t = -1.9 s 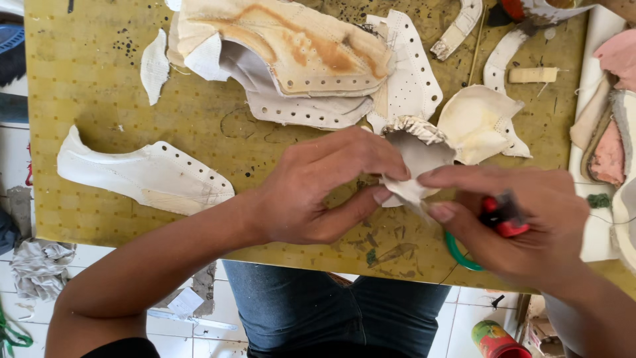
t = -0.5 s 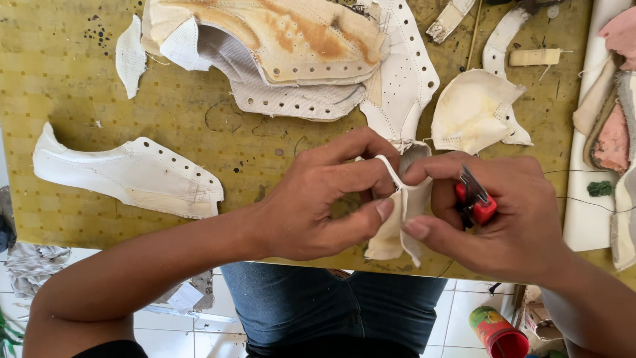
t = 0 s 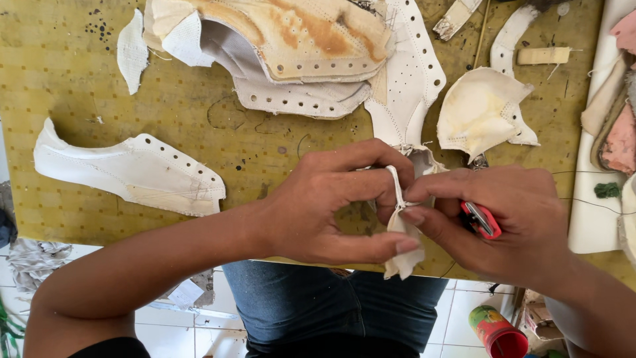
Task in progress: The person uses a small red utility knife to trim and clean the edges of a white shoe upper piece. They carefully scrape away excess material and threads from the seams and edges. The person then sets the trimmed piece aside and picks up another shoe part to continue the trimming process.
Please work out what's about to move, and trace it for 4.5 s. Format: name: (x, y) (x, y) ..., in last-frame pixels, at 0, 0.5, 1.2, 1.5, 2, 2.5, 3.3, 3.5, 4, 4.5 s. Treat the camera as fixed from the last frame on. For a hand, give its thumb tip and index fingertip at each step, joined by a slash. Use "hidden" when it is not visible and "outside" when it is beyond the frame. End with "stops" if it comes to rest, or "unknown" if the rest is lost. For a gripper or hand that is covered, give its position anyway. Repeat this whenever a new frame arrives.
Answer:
white shoe upper piece with gathered edge: (403, 205) (399, 212) (391, 223) (402, 209) (398, 187) (373, 147) (371, 135) (372, 135) (373, 131) (375, 131)
red utility knife: (480, 219) (479, 192) (471, 208) (484, 229) (487, 217) (425, 220) (428, 218) (427, 217) (426, 207) (440, 215)
left hand: (410, 248)/(383, 217) (394, 210)/(374, 215) (385, 215)/(364, 220) (393, 225)/(381, 227) (390, 204)/(375, 214) (371, 171)/(363, 184) (375, 181)/(368, 186) (375, 177)/(366, 185) (376, 174)/(366, 181) (381, 177)/(373, 183)
right hand: (403, 209)/(406, 198) (414, 201)/(408, 196) (401, 210)/(405, 203) (402, 220)/(407, 217) (409, 212)/(407, 202) (433, 233)/(395, 154) (439, 223)/(394, 165) (438, 223)/(392, 166) (433, 215)/(392, 160) (452, 208)/(393, 160)

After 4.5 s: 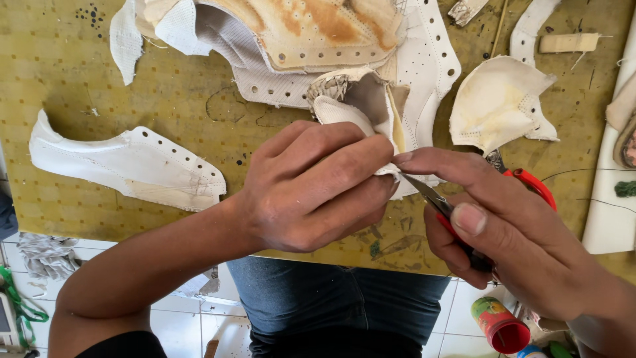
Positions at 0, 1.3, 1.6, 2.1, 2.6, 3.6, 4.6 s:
red utility knife: (449, 217) (439, 205) (434, 205) (428, 205) (420, 208) (417, 210) (424, 213)
left hand: (387, 176)/(378, 181) (383, 163)/(373, 158) (376, 161)/(376, 163) (375, 160)/(375, 159) (370, 160)/(364, 171) (372, 170)/(359, 185) (370, 170)/(358, 186)
right hand: (463, 210)/(400, 157) (448, 210)/(400, 151) (441, 211)/(391, 154) (433, 214)/(391, 148) (416, 217)/(387, 150) (414, 221)/(385, 160) (428, 219)/(381, 160)

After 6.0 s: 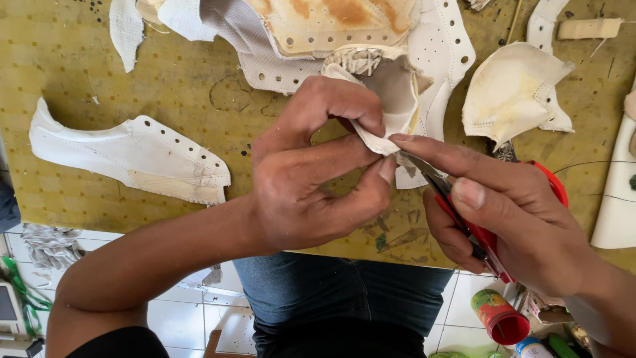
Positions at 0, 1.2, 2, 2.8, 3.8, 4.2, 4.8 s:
red utility knife: (461, 217) (424, 209) (424, 212) (463, 237) (440, 213) (479, 239) (456, 244)
left hand: (389, 149)/(382, 157) (377, 163)/(374, 183) (374, 165)/(360, 194) (376, 153)/(366, 173) (384, 154)/(366, 176) (380, 156)/(376, 164) (373, 158)/(376, 171)
right hand: (459, 190)/(405, 138) (418, 221)/(395, 149) (424, 218)/(386, 154) (449, 204)/(387, 142) (435, 209)/(385, 139) (457, 198)/(389, 149) (431, 209)/(384, 147)

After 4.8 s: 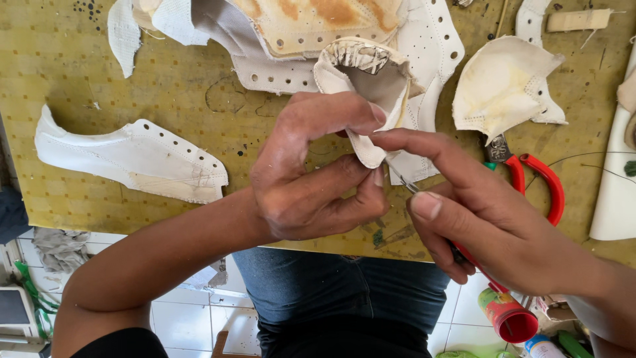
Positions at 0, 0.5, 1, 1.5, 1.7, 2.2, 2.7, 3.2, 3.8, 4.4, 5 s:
white shoe upper piece with gathered edge: (376, 97) (378, 93) (387, 122) (401, 163) (401, 168) (403, 177) (405, 179) (407, 175) (405, 147) (405, 168) (405, 155)
red utility knife: (447, 234) (463, 221) (473, 214) (425, 186) (426, 186) (433, 188) (439, 190) (435, 185) (444, 186) (442, 189) (439, 202)
left hand: (363, 151)/(367, 164) (374, 134)/(374, 134) (375, 142)/(363, 153) (381, 172)/(371, 186) (382, 168)/(371, 186) (384, 172)/(388, 189) (384, 172)/(390, 186) (389, 171)/(395, 174) (393, 165)/(377, 166) (389, 164)/(383, 162) (391, 176)/(385, 171)
right hand: (422, 200)/(376, 142) (442, 182)/(392, 121) (452, 175)/(397, 113) (425, 210)/(412, 129) (424, 206)/(418, 140) (447, 207)/(420, 138) (452, 204)/(425, 136) (448, 203)/(421, 140) (465, 196)/(425, 137) (457, 202)/(421, 137) (458, 210)/(417, 155)

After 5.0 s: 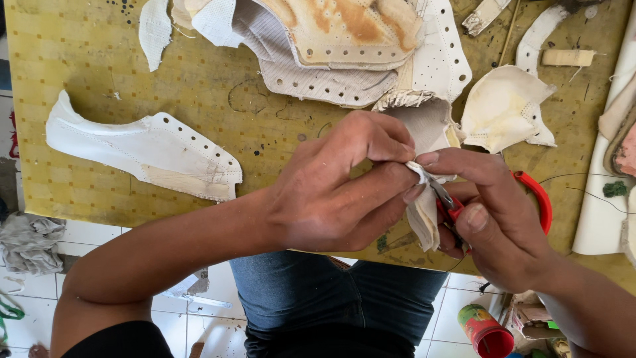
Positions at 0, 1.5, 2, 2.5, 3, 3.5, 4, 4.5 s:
white shoe upper piece with gathered edge: (423, 164) (419, 165) (423, 179) (424, 179) (421, 179) (421, 183) (423, 185) (426, 188)
red utility knife: (451, 209) (440, 205) (455, 217) (445, 205) (447, 205) (442, 205) (453, 221) (444, 220)
left hand: (411, 182)/(406, 177) (410, 186)/(390, 187) (405, 194)/(398, 183) (403, 178)/(397, 181) (400, 174)/(395, 182) (405, 179)/(392, 194) (404, 183)/(402, 190) (409, 212)/(400, 201)
right hand: (470, 216)/(430, 166) (450, 216)/(424, 175) (472, 215)/(423, 176) (447, 220)/(419, 158) (460, 219)/(419, 161) (449, 221)/(422, 167) (468, 229)/(422, 172) (458, 236)/(424, 186)

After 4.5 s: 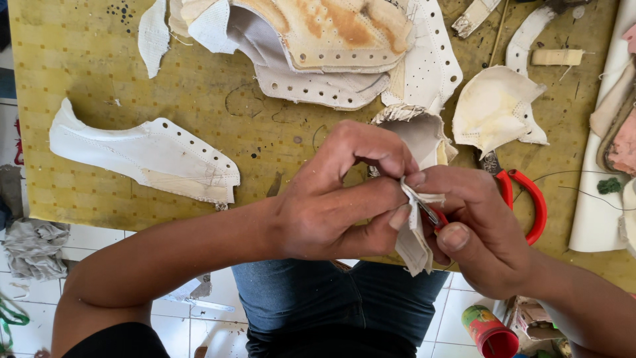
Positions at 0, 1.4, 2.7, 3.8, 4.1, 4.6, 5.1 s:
white shoe upper piece with gathered edge: (417, 187) (411, 165) (413, 171) (415, 173) (416, 175) (424, 181) (419, 163)
red utility knife: (437, 219) (444, 206) (451, 216) (451, 225) (449, 225) (448, 212) (440, 200)
left hand: (398, 210)/(391, 200) (404, 173)/(407, 169) (401, 169)/(403, 163) (412, 197)/(408, 199) (411, 200)/(408, 199) (417, 196)/(416, 189) (400, 176)/(404, 173)
right hand: (450, 234)/(417, 185) (461, 215)/(422, 153) (467, 229)/(438, 147) (476, 220)/(427, 186) (469, 229)/(422, 187) (460, 233)/(430, 185) (453, 215)/(419, 160)

